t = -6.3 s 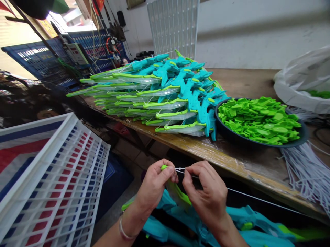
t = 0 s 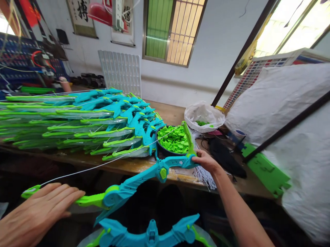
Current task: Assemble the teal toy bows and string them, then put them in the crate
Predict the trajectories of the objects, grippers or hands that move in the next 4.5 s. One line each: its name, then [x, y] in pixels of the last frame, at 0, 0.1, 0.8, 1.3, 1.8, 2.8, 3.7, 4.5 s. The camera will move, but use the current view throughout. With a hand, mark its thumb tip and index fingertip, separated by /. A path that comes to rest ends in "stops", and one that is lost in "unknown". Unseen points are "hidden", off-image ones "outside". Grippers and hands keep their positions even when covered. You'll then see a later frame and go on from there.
teal toy bow with green limbs: [162, 169] [161, 171] [152, 188] [120, 231] [134, 230] [145, 206] [150, 184] [136, 192]
white bowstring: [106, 163] [108, 165] [107, 174] [110, 167] [97, 194] [100, 189] [77, 234] [74, 232]
right hand: [191, 158]/[186, 155] [190, 160]/[186, 157] [189, 178]/[187, 172] [164, 199]/[161, 186] [176, 170]/[170, 166] [166, 157]/[159, 151] [164, 137]/[154, 141] [154, 141]/[147, 139]

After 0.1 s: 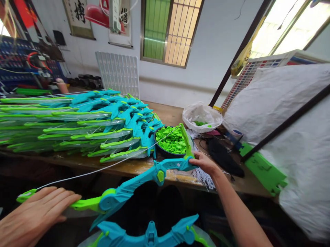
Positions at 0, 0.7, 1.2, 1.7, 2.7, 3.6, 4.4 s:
teal toy bow with green limbs: [160, 172] [151, 189] [118, 233] [132, 232] [144, 208] [149, 185] [134, 193]
white bowstring: [106, 167] [105, 176] [108, 169] [94, 196] [98, 191] [74, 237] [71, 235]
right hand: [189, 160]/[185, 157] [188, 178]/[185, 172] [162, 200]/[159, 187] [174, 171]/[168, 167] [164, 158]/[158, 152] [162, 137]/[152, 141] [152, 142]/[145, 140]

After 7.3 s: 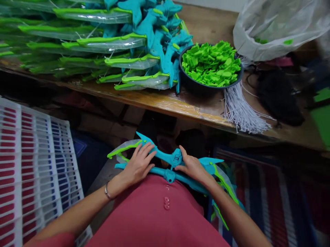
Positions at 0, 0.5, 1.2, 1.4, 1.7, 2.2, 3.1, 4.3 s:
teal toy bow with green limbs: [175, 158] [184, 138] [153, 137] [155, 139] [147, 143] [152, 137] [164, 141] [171, 142]
small green plastic cap: hidden hidden hidden hidden hidden [206, 77] [178, 142] [172, 145]
left hand: [153, 163]/[157, 154] [146, 172]/[149, 174] [151, 131]/[153, 126] [146, 131]/[152, 128] [140, 130]/[153, 135] [149, 133]/[150, 135] [164, 144]/[162, 136] [173, 150]/[166, 138]
right hand: [176, 167]/[180, 145] [181, 146]/[190, 128] [193, 104]/[188, 101] [212, 73]/[208, 73] [207, 69]/[207, 73] [205, 77]/[205, 76] [176, 144]/[179, 137] [176, 145]/[176, 143]

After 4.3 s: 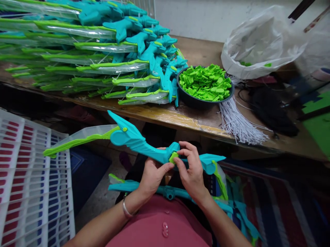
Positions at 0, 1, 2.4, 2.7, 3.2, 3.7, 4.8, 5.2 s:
teal toy bow with green limbs: [172, 154] [172, 154] [174, 160] [174, 157] [175, 159] [171, 160] stops
small green plastic cap: hidden hidden hidden hidden hidden hidden [188, 116] [174, 162]
left hand: [174, 162]/[167, 150] [172, 160]/[166, 150] [177, 166]/[173, 157] [177, 163]/[174, 156] [177, 163]/[175, 158] [169, 152]/[172, 153] [167, 157]/[172, 148] [170, 159]/[174, 148]
right hand: [177, 157]/[177, 155] [173, 156]/[172, 150] [175, 166]/[180, 157] [175, 162]/[179, 155] [175, 164]/[181, 157] [176, 163]/[183, 160] [195, 117]/[193, 118] [180, 174]/[171, 168]

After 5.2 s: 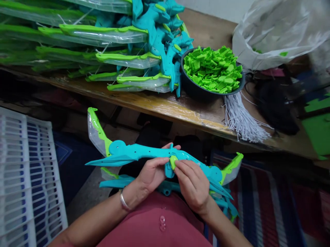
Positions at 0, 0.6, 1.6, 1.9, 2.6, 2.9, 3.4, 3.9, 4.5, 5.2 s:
teal toy bow with green limbs: [171, 159] [171, 160] [174, 169] [170, 162] [156, 158] [161, 165] [170, 194] [178, 214] [160, 181] [148, 170]
small green plastic cap: [173, 162] [173, 162] [173, 173] [169, 168] [155, 162] [160, 169] [168, 199] [176, 221] [159, 185] [148, 174]
white bowstring: hidden hidden hidden hidden [229, 105] [229, 109] [179, 170] [205, 155] [245, 166] [208, 154]
left hand: [169, 158]/[173, 144] [175, 166]/[172, 145] [178, 177]/[171, 150] [171, 165]/[169, 147] [152, 144]/[159, 141] [160, 155]/[165, 148] [170, 190]/[182, 175] [174, 212]/[187, 195] [155, 173]/[160, 162] [146, 165]/[143, 163]
right hand: [179, 175]/[171, 169] [178, 171]/[174, 166] [173, 172]/[171, 164] [171, 159]/[171, 153] [225, 101]/[229, 100] [223, 112]/[224, 117] [180, 163]/[179, 169] [226, 105]/[226, 107] outside [214, 149]/[210, 151]

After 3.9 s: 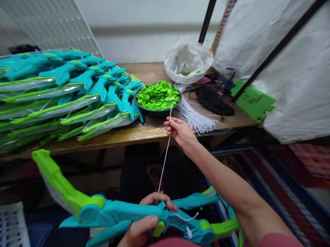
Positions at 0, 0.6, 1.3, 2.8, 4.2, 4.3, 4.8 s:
teal toy bow with green limbs: [160, 221] [140, 200] [128, 194] [127, 197] [62, 235] outside hidden
small green plastic cap: [159, 228] [140, 204] [128, 199] [129, 199] hidden hidden hidden
white bowstring: [166, 158] [185, 153] [186, 157] [179, 152] [118, 157] [111, 158] hidden
left hand: [154, 220]/[165, 200] [134, 194]/[136, 182] [124, 191]/[122, 191] [125, 191]/[123, 191] outside outside unknown
right hand: [166, 118]/[168, 118] [201, 103]/[200, 100] [188, 150]/[186, 153] [178, 150]/[178, 150] [123, 145]/[125, 144] [107, 154]/[109, 154] unknown

